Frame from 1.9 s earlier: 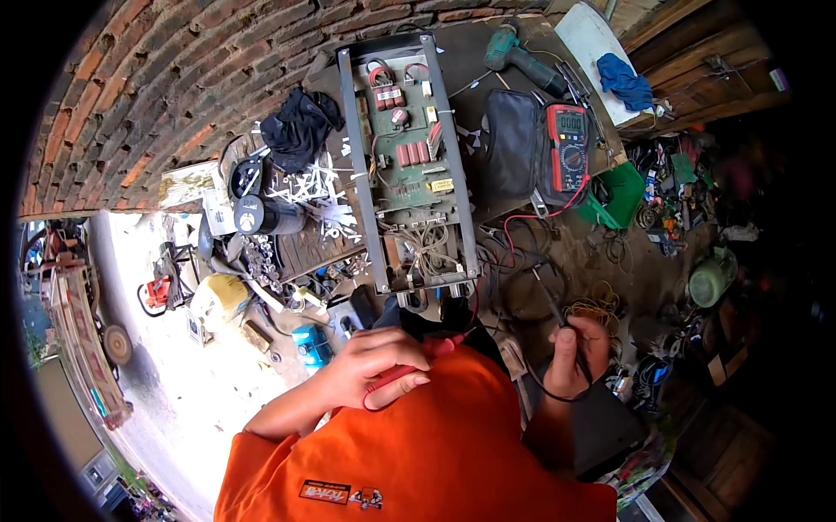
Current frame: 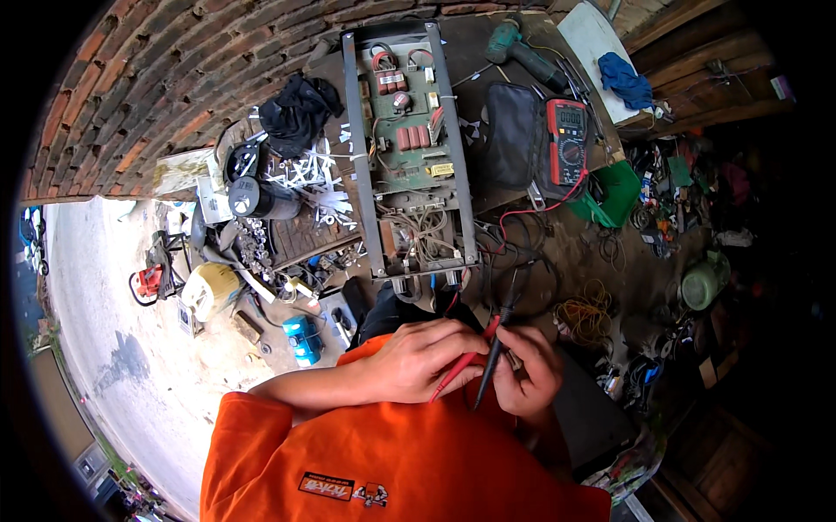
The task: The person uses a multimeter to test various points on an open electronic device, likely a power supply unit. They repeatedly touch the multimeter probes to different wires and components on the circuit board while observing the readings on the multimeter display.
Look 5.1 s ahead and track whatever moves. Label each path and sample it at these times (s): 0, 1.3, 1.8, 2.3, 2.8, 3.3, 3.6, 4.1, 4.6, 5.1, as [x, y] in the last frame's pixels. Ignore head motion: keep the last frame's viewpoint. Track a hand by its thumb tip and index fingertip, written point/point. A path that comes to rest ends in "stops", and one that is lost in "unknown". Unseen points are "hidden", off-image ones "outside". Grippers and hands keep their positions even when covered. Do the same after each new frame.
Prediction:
red multimeter probe: [468, 356] [521, 343] [633, 347] [643, 339] [628, 349] [616, 343] [607, 346] [589, 352] [563, 270] [555, 262]
black multimeter probe: [494, 352] [440, 380] [393, 380] [358, 351] [362, 341] [363, 334] [363, 337] [419, 338] [485, 321] [508, 327]
left hand: [479, 374]/[484, 349] [430, 377]/[433, 358] [386, 376]/[394, 364] [359, 371]/[351, 354] [370, 356]/[356, 341] [368, 349]/[358, 333] [370, 352]/[360, 337] [428, 356]/[427, 339] [502, 335]/[501, 322] [521, 336]/[521, 324]
right hand: [498, 351]/[501, 329] [508, 349]/[526, 343] [624, 338]/[625, 344] [634, 328]/[636, 333] [618, 336]/[621, 332] [605, 333]/[608, 331] [596, 337]/[599, 334] [583, 345]/[587, 340] [559, 267]/[559, 262] [554, 263]/[551, 257]

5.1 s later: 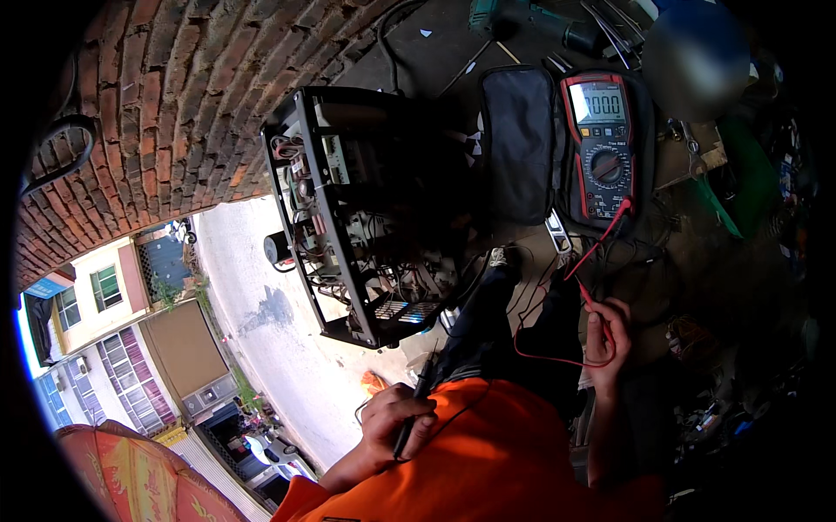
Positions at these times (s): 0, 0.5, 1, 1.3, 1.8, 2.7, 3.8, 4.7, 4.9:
red multimeter probe: [597, 313] [589, 310] [589, 308] [588, 310] [591, 309] [588, 313] [585, 325] [567, 327] [550, 334]
black multimeter probe: [415, 402] [423, 409] [424, 413] [429, 415] [435, 415] [440, 413] [465, 393] [476, 347] [464, 341]
left hand: [435, 412]/[429, 404] [442, 417]/[437, 411] [443, 421]/[439, 416] [447, 420]/[441, 413] [453, 421]/[449, 415] [456, 423]/[452, 415] [477, 413]/[470, 409] [490, 398]/[495, 389] [472, 396]/[480, 387]
right hand: [596, 314]/[594, 305] [590, 311]/[587, 304] [587, 308]/[585, 302] [587, 310]/[586, 303] [591, 310]/[589, 304] [586, 314]/[587, 307] [586, 328]/[587, 320] [569, 335]/[570, 327] [549, 344]/[555, 331]

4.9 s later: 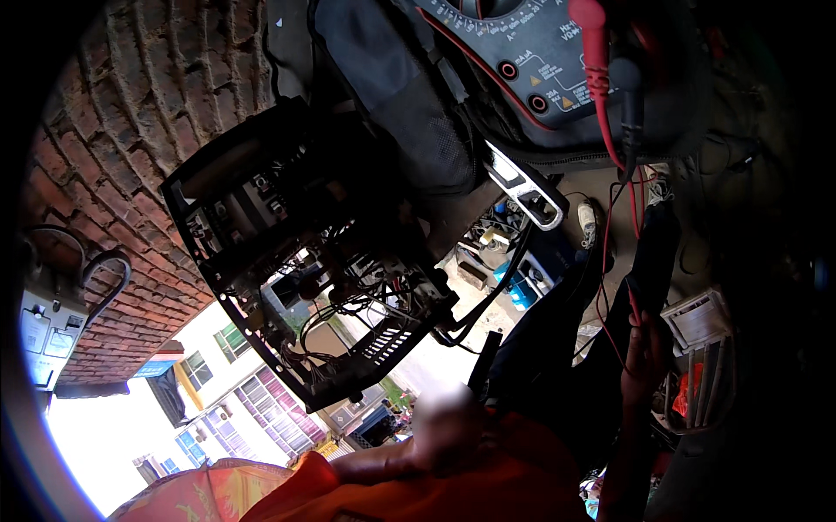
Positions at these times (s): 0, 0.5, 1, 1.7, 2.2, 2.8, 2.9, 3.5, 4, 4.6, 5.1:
red multimeter probe: [637, 315] [590, 315] [586, 320] [625, 314] [637, 366] [457, 457] [461, 455] [455, 448] [458, 444] [467, 441] [472, 436]
black multimeter probe: [482, 369] [449, 373] [450, 376] [429, 453] [353, 434] [325, 430] [326, 428] [333, 437] [338, 438] [343, 441] [346, 445]
left hand: [494, 443]/[499, 434] [478, 427]/[481, 415] [481, 430]/[484, 418] [443, 467]/[439, 455] [366, 457]/[353, 442] [331, 447]/[320, 442] [333, 445]/[322, 440] [338, 452]/[327, 448] [343, 453]/[332, 451] [349, 456]/[338, 454] [353, 460]/[342, 459]
right hand: [637, 330]/[644, 309] [591, 323]/[592, 309] [584, 322]/[586, 312] [619, 321]/[624, 311] [628, 367]/[641, 340] [453, 467]/[462, 446] [460, 462]/[463, 447] [460, 449]/[450, 445] [460, 442]/[454, 437] [467, 438]/[464, 431] [474, 438]/[467, 431]

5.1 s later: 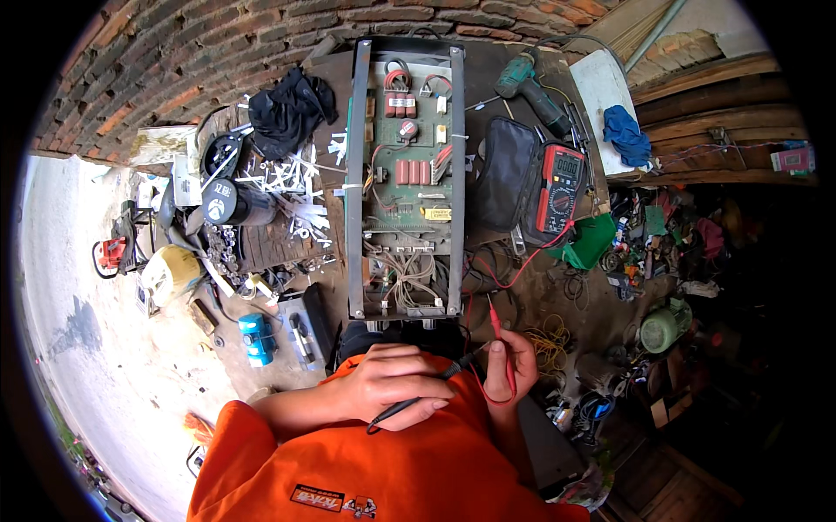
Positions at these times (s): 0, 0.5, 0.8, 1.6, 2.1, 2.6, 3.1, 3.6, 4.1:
red multimeter probe: [500, 338] [497, 340] [493, 341] [489, 336] [499, 324] [507, 320] [513, 321] [515, 331] [509, 337]
black multimeter probe: [428, 386] [428, 388] [427, 389] [441, 388] [459, 383] [472, 378] [470, 381] [458, 389] [454, 394]
left hand: [441, 399]/[448, 392] [439, 399]/[446, 394] [441, 400]/[448, 394] [453, 400]/[458, 392] [475, 395]/[477, 385] [485, 392]/[489, 382] [485, 392]/[492, 384] [477, 397]/[482, 391] [470, 401]/[476, 395]
right hand: [494, 345]/[501, 333] [490, 346]/[497, 334] [490, 343]/[496, 332] [484, 340]/[492, 327] [494, 329]/[501, 315] [502, 322]/[507, 309] [509, 326]/[513, 313] [509, 335]/[515, 320] [505, 339]/[511, 322]

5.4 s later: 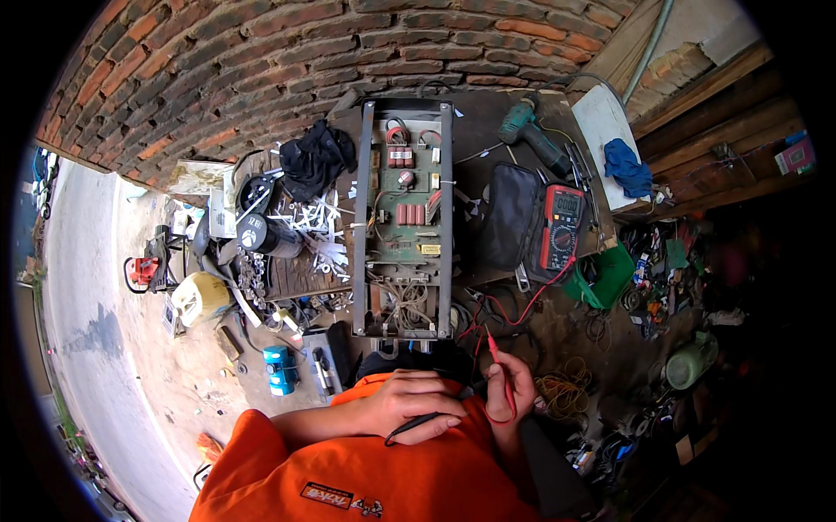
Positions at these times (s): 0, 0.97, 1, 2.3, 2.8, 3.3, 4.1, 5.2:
red multimeter probe: [500, 365] [500, 361] [500, 361] [536, 362] [557, 399] [545, 365] [565, 358] [549, 330]
black multimeter probe: [441, 407] [443, 405] [443, 406] [453, 407] [509, 367] [550, 355] [547, 355] [547, 315]
left hand: [453, 419]/[460, 412] [456, 416]/[463, 409] [456, 416]/[463, 409] [467, 413]/[482, 392] [518, 385]/[494, 375] [547, 393]/[545, 338] [524, 382]/[517, 373] [400, 499]/[392, 491]
right hand: [492, 368]/[497, 356] [492, 363]/[496, 352] [492, 363]/[496, 352] [528, 357]/[535, 344] [541, 401]/[547, 400] [531, 375]/[532, 364] [552, 357]/[530, 357] [551, 309]/[537, 308]

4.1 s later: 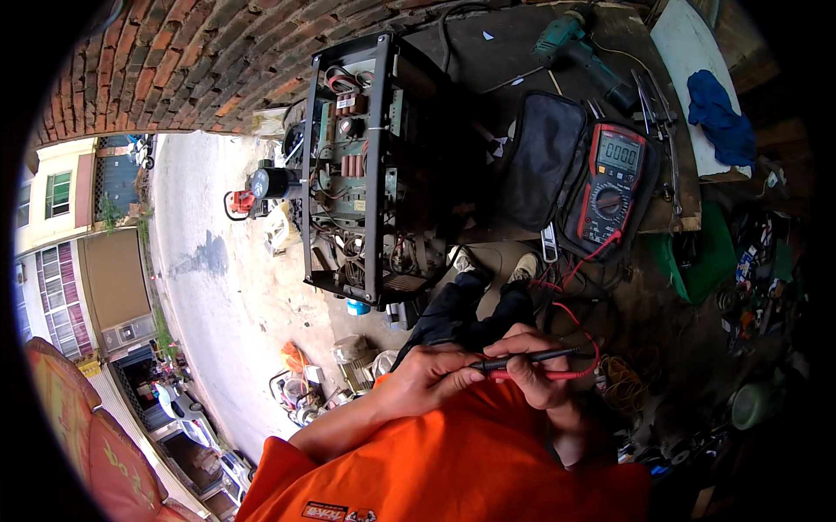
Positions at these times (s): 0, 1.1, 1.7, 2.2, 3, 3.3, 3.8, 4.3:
red multimeter probe: [533, 375] [546, 325] [550, 329] [552, 333] [548, 340] [504, 351] [438, 387] [385, 408]
black multimeter probe: [520, 359] [551, 304] [555, 309] [557, 313] [553, 319] [512, 329] [451, 366] [398, 386]
left hand: [478, 379]/[485, 363] [385, 437]/[385, 426] [410, 435]/[411, 423] [412, 438]/[414, 424] [392, 439]/[400, 421] [369, 424]/[384, 408] [349, 397]/[372, 384] [337, 388]/[362, 382]
right hand: [509, 367]/[493, 353] [557, 300]/[544, 291] [561, 303]/[548, 295] [563, 306]/[548, 299] [558, 314]/[548, 302] [517, 323]/[511, 311] [453, 372]/[463, 350] [413, 404]/[398, 380]

